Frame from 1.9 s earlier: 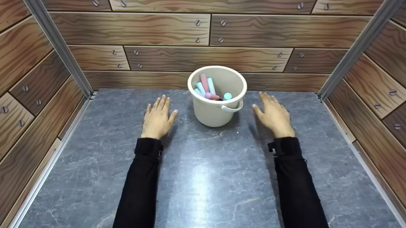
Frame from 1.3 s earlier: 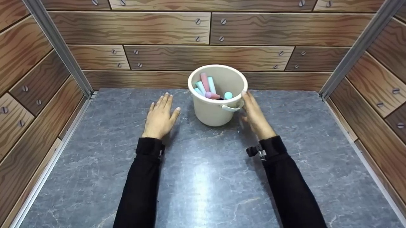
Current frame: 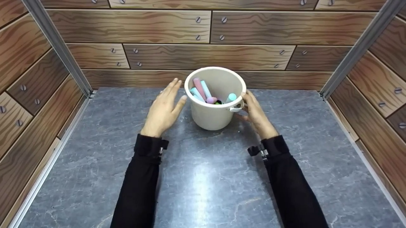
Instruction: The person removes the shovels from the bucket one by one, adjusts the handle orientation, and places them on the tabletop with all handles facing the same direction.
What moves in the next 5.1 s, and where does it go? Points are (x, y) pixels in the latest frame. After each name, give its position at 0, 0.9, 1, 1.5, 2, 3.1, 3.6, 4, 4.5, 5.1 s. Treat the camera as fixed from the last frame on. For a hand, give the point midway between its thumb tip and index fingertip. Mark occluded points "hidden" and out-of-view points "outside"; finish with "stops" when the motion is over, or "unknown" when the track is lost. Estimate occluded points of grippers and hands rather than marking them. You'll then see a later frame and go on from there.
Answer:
purple shovel with pink handle: (212, 100) (212, 100) (212, 100) (215, 99) (214, 95) (213, 78) (206, 68) (196, 61) (180, 60) (160, 69)
left hand: (190, 93) (224, 100) (223, 101) (221, 103) (219, 97) (214, 80) (203, 73) (193, 67) (177, 69) (159, 78)

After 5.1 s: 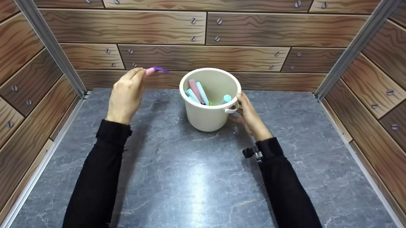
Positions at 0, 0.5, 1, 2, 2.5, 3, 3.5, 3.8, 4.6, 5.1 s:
purple shovel with pink handle: (154, 70) (142, 78) (143, 86) (143, 94) (145, 95) (147, 101) (152, 102) (162, 101) (170, 103) (171, 103)
left hand: (153, 79) (143, 86) (143, 92) (145, 100) (149, 103) (152, 108) (161, 112) (169, 115) (175, 119) (174, 122)

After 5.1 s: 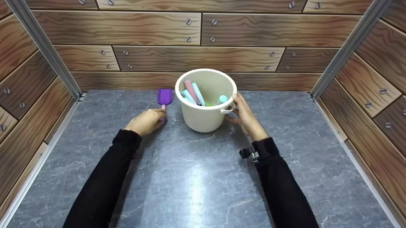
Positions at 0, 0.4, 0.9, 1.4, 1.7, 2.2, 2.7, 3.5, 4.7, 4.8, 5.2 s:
light blue shovel with turquoise handle: (223, 99) (223, 99) (223, 99) (223, 99) (223, 99) (223, 99) (223, 99) (218, 100) (209, 98) stops
left hand: (171, 124) (174, 108) (182, 96) (192, 94) (200, 94) (213, 96) (225, 100) (226, 104) (216, 101) (215, 101) (211, 99)

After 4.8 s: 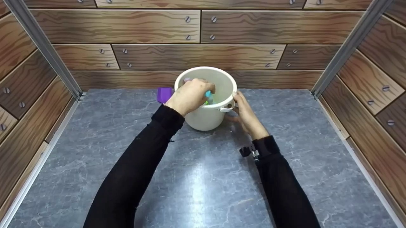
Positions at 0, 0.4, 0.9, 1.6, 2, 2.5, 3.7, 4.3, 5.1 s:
light blue shovel with turquoise handle: (209, 96) (207, 96) (203, 91) (201, 83) (199, 76) (192, 69) (160, 67) (150, 79) (144, 89)
left hand: (215, 99) (210, 98) (208, 90) (204, 84) (202, 79) (193, 72) (161, 69) (153, 81) (148, 90)

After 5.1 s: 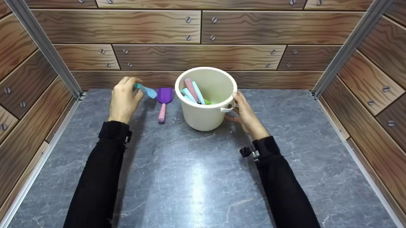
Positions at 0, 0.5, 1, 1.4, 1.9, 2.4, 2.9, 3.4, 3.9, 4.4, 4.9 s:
light blue shovel with turquoise handle: (144, 89) (142, 95) (141, 96) (142, 98) (143, 101) (146, 102) stops
left hand: (149, 90) (146, 95) (146, 97) (146, 102) (147, 108) (152, 114) (154, 118) (158, 111) (168, 95) (178, 86) (193, 86)

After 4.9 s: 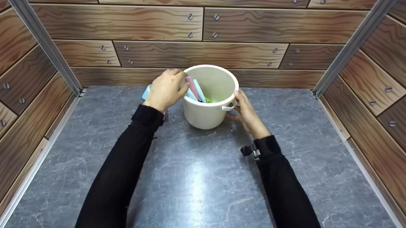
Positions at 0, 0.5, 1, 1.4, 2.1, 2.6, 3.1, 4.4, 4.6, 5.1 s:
green shovel with wooden handle: (209, 100) (209, 100) hidden hidden hidden hidden (213, 101) (213, 90) (212, 86) (209, 78)
left hand: (194, 84) (210, 90) (223, 102) (219, 105) (216, 107) (217, 105) (218, 101) (220, 85) (219, 82) (216, 77)

